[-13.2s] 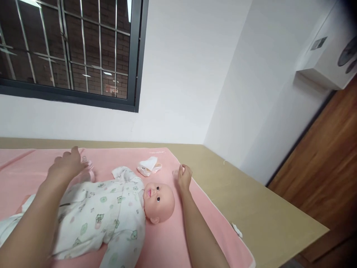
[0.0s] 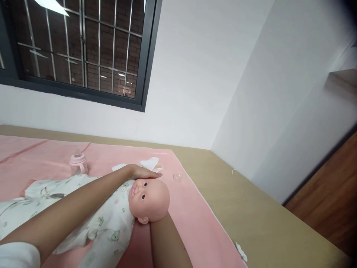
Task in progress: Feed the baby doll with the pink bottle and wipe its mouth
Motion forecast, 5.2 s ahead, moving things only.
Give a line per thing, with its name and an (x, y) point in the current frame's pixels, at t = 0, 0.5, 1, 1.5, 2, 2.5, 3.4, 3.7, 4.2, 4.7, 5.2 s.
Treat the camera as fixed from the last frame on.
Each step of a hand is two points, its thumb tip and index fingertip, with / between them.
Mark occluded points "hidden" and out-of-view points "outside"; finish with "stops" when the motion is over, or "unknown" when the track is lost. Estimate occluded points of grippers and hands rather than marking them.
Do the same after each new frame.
white wipe: (150, 163) (150, 163) (150, 163) (154, 163) (146, 164) (124, 204) (122, 197) (130, 203) (130, 203) (132, 197) (135, 194)
left hand: (163, 178)/(158, 183) (166, 187)/(161, 190) (163, 180)/(161, 183) (137, 164)/(139, 163) (133, 163)/(137, 155) (122, 195)/(129, 185) (134, 192)/(126, 189) (137, 195)/(128, 192) (136, 194)/(131, 194) (138, 188)/(137, 191) (140, 184)/(144, 188)

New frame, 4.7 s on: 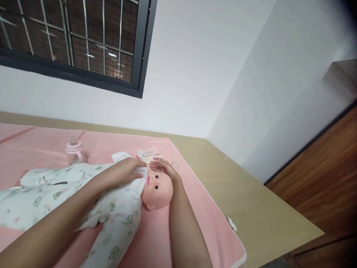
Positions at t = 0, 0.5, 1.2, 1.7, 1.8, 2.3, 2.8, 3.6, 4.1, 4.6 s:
left hand: (142, 175)/(141, 177) (144, 171)/(148, 174) (146, 176)/(148, 179) (149, 178)/(149, 182) (148, 176)/(149, 180) (145, 173)/(145, 177) (143, 184)/(137, 183) (143, 175)/(142, 178) (147, 172)/(147, 175) (146, 178)/(145, 182)

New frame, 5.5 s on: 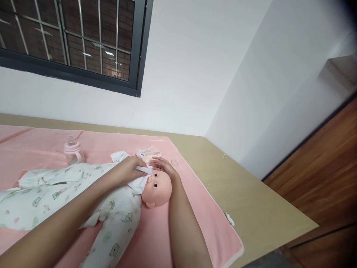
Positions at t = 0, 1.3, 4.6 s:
white wipe: (140, 180) (136, 155) (149, 151)
left hand: (146, 173)/(143, 178) (134, 149)/(135, 147) (79, 147)/(73, 141)
right hand: (155, 160)/(153, 158) (143, 150)/(145, 151) (175, 163)/(183, 157)

